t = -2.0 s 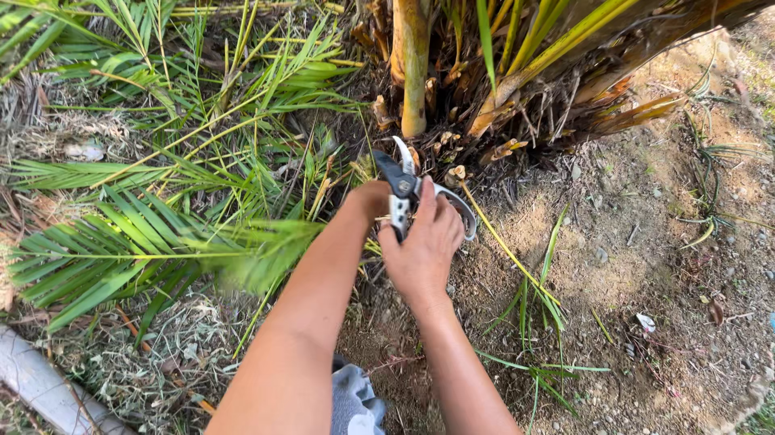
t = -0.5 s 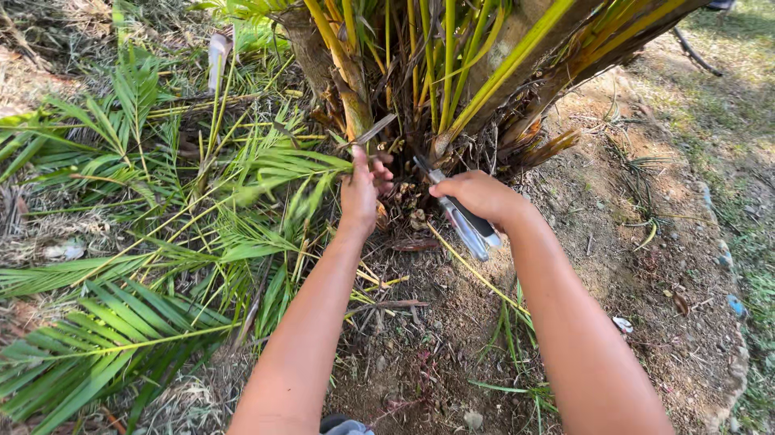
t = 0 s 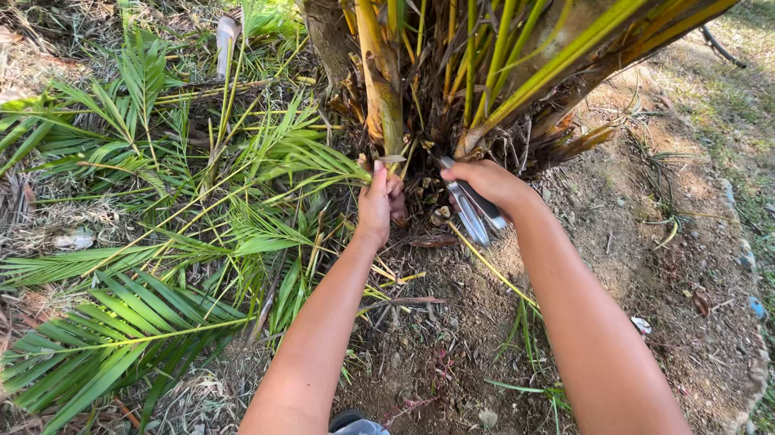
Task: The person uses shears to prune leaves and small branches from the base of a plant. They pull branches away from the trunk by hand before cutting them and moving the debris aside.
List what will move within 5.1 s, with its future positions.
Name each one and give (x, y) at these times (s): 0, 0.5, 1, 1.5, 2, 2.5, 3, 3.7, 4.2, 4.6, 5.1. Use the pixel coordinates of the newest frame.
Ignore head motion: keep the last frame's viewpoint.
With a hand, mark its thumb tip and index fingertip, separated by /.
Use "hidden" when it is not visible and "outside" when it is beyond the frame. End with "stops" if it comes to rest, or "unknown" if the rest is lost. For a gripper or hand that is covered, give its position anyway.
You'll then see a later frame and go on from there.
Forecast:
pruning shears: (465, 196) (430, 182) (428, 167) (424, 170) (425, 173) (423, 160) (436, 175) (432, 167) (440, 177) (463, 206) (464, 193)
small light green palm frond: (315, 160) (312, 161) (308, 155) (319, 154) (331, 172) (339, 168) (346, 166) (356, 157) (361, 122) (358, 162) (341, 215)
left hand: (378, 165)/(388, 193) (375, 163)/(385, 193) (379, 155)/(389, 184) (383, 162)/(390, 188) (423, 162)/(431, 166) (430, 168)/(438, 175) (432, 159)/(436, 172) (448, 165)/(447, 174) (449, 158)/(432, 181) (426, 146)/(419, 120) (406, 169)/(403, 180)
right hand: (447, 177)/(450, 188) (410, 198)/(453, 179) (409, 187)/(453, 167) (408, 187)/(449, 165) (411, 179)/(447, 165) (421, 182)/(444, 164) (412, 189)/(451, 188) (429, 185)/(454, 185) (432, 190)/(450, 190) (457, 179)/(452, 208) (435, 159)/(455, 194)

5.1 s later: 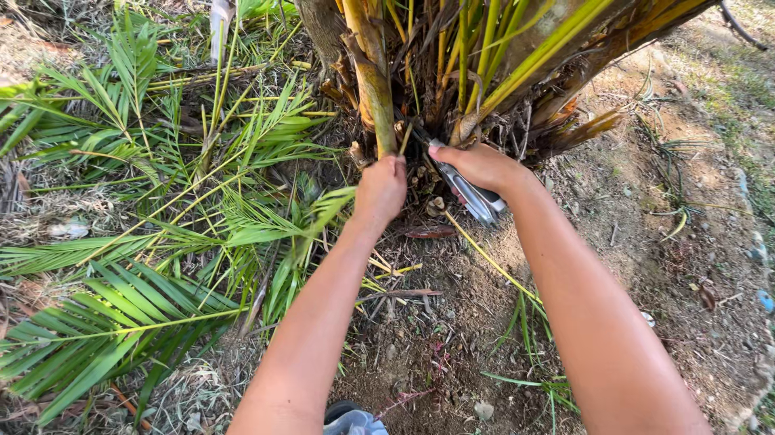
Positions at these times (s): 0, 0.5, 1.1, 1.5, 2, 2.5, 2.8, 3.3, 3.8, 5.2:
pruning shears: (461, 184) (422, 140) (440, 163) (441, 165) (459, 193) (461, 187) (461, 177) (477, 197) (436, 152) (472, 196)
small light green palm frond: (327, 210) (320, 205) (343, 268) (343, 268) hidden hidden hidden hidden hidden hidden
left hand: (400, 158)/(398, 169) (398, 166)/(396, 173) (418, 92)/(411, 59) (411, 91)/(407, 76) (415, 126)/(412, 117) (411, 147)/(405, 155) (417, 136)/(417, 133) (410, 152)/(416, 144) (395, 169)/(397, 163) (460, 75)/(456, 73)
right hand: (431, 148)/(452, 184) (412, 143)/(446, 163) (430, 165)/(449, 195) (435, 168)/(450, 195) (445, 157)/(457, 198) (443, 152)/(465, 182) (449, 142)/(465, 182) (462, 162)/(482, 204) (430, 157)/(458, 175) (461, 182)/(490, 207)

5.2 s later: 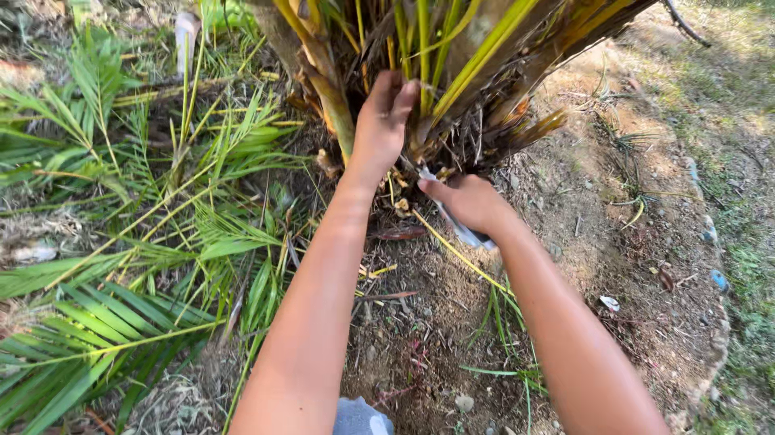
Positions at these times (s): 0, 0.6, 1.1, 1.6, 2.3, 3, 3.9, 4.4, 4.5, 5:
pruning shears: (438, 196) (443, 214) (438, 217) (427, 205) (429, 196) (411, 199) (424, 187) (415, 168) (413, 169) (419, 229)
long thin-stemmed palm frond: (402, 36) (378, 59) (354, 45) (360, 25) (224, 185) (229, 213) (253, 215) (388, 141) (386, 144) (270, 259)
left hand: (415, 83)/(413, 80) (412, 95)/(402, 100) (403, 79)/(399, 75) (412, 98)/(407, 93) (397, 137)/(380, 141) (374, 147)/(364, 148) (378, 143)/(373, 150) (388, 150)/(390, 174) (384, 154)/(385, 177) (381, 143)/(385, 140)
right hand: (425, 183)/(458, 206) (438, 195)/(444, 227) (436, 207)/(437, 230) (428, 186)/(410, 212) (432, 183)/(422, 209) (417, 180)/(404, 209) (403, 185)/(413, 210) (396, 155)/(406, 186) (397, 160)/(410, 194) (401, 230)/(414, 249)

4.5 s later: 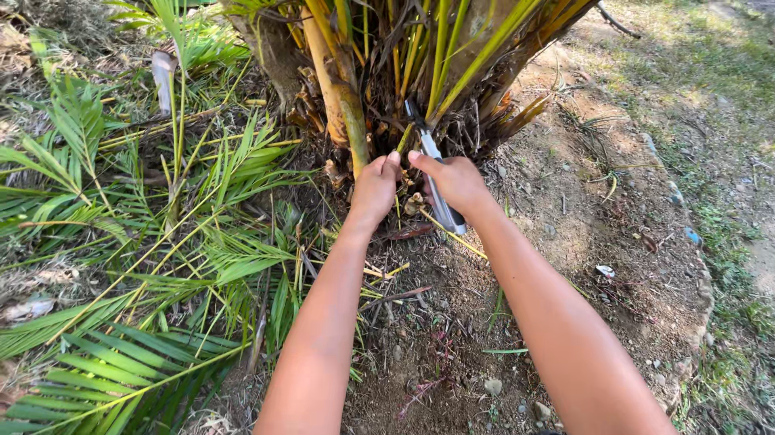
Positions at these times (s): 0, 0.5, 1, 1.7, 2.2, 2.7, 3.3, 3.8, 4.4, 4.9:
pruning shears: (430, 163) (440, 219) (428, 231) (395, 250) (438, 213) (439, 216) (440, 218) (395, 235) (424, 202) (433, 185)
long thin-stemmed palm frond: (402, 143) (299, 270) stops
dry brown leaf sheath: hidden hidden hidden (363, 199) (305, 230) (305, 230) (315, 208) (373, 194) hidden hidden
left hand: (394, 155)/(395, 177) (389, 145)/(392, 142) (408, 100)/(397, 97) (353, 180)/(354, 181) (378, 166)/(385, 181) (366, 229)/(372, 236) (410, 168)/(405, 168) (359, 214)/(351, 224) (368, 105)/(381, 101) (374, 159)/(373, 152)
right hand: (415, 156)/(428, 186) (424, 222)/(436, 240) (413, 234)/(425, 250) (377, 281)/(412, 238) (422, 220)/(422, 230) unknown

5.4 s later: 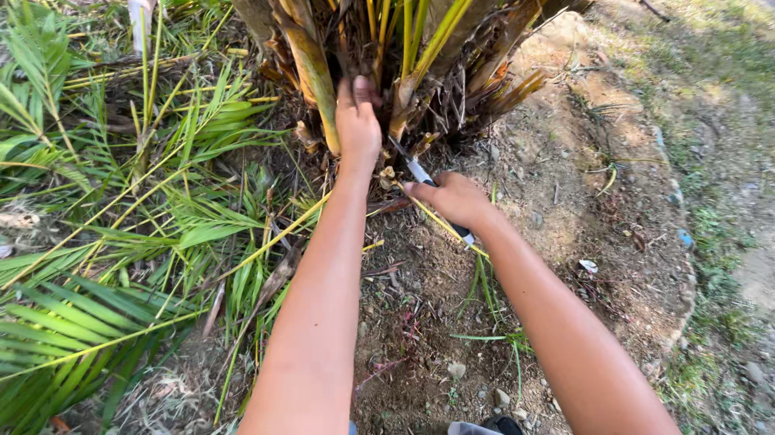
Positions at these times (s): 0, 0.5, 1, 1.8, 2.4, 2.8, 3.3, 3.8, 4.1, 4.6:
pruning shears: (423, 179) (418, 171) (432, 165) (447, 138) (447, 147) (425, 135) (464, 220) (451, 170) (463, 212) (419, 212)
bunch of yellow-green palm stalks: (430, 34) (430, 34) (430, 34) (392, 44) (301, 113) (394, 12) (382, 5) (177, 90) (148, 177) (136, 211)
left hand: (362, 83)/(370, 88) (269, 79)/(288, 95) (417, 83)/(394, 54) (391, 75)/(403, 111) (373, 101)/(395, 135) (434, 86)/(423, 98) (404, 88)/(394, 81) (369, 140)/(363, 140) (340, 156)/(337, 159) (332, 163)/(326, 165)
right hand: (409, 190)/(436, 195) (409, 198)/(445, 200) (425, 193)/(466, 190) (436, 170)/(479, 155) (446, 179)/(470, 178) (426, 166)/(444, 147) (418, 153)/(428, 139) (451, 193)/(466, 199) (450, 209)/(448, 221) (419, 216)/(412, 212)

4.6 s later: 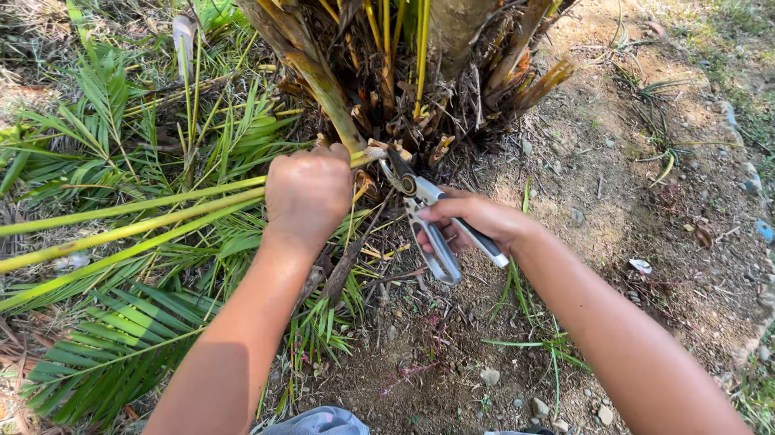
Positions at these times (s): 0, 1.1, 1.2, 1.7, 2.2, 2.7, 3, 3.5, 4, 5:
pruning shears: (426, 210) (424, 203) (423, 202) (418, 202) (417, 197) (414, 198) (419, 200) (417, 204) (418, 209) (416, 190)
bunch of yellow-green palm stalks: (163, 220) (163, 208) (160, 210) (165, 211) (173, 215) (162, 206) (154, 201) (152, 204) (157, 204) (174, 209)
left hand: (337, 167)/(332, 169) (341, 159)/(331, 161) (341, 158)/(331, 161) (345, 158)/(335, 161) (349, 157)/(340, 157) (369, 151)/(335, 155) (373, 148)/(334, 159) (372, 146)/(334, 161) stops
right hand: (425, 215)/(421, 210) (423, 219)/(415, 215) (422, 217)/(411, 210) (418, 208)/(411, 190) (418, 207)/(411, 211) (416, 214)/(413, 211) (423, 218)/(414, 214) (426, 217)/(411, 211) (416, 227)/(408, 216) (413, 197)/(408, 196)

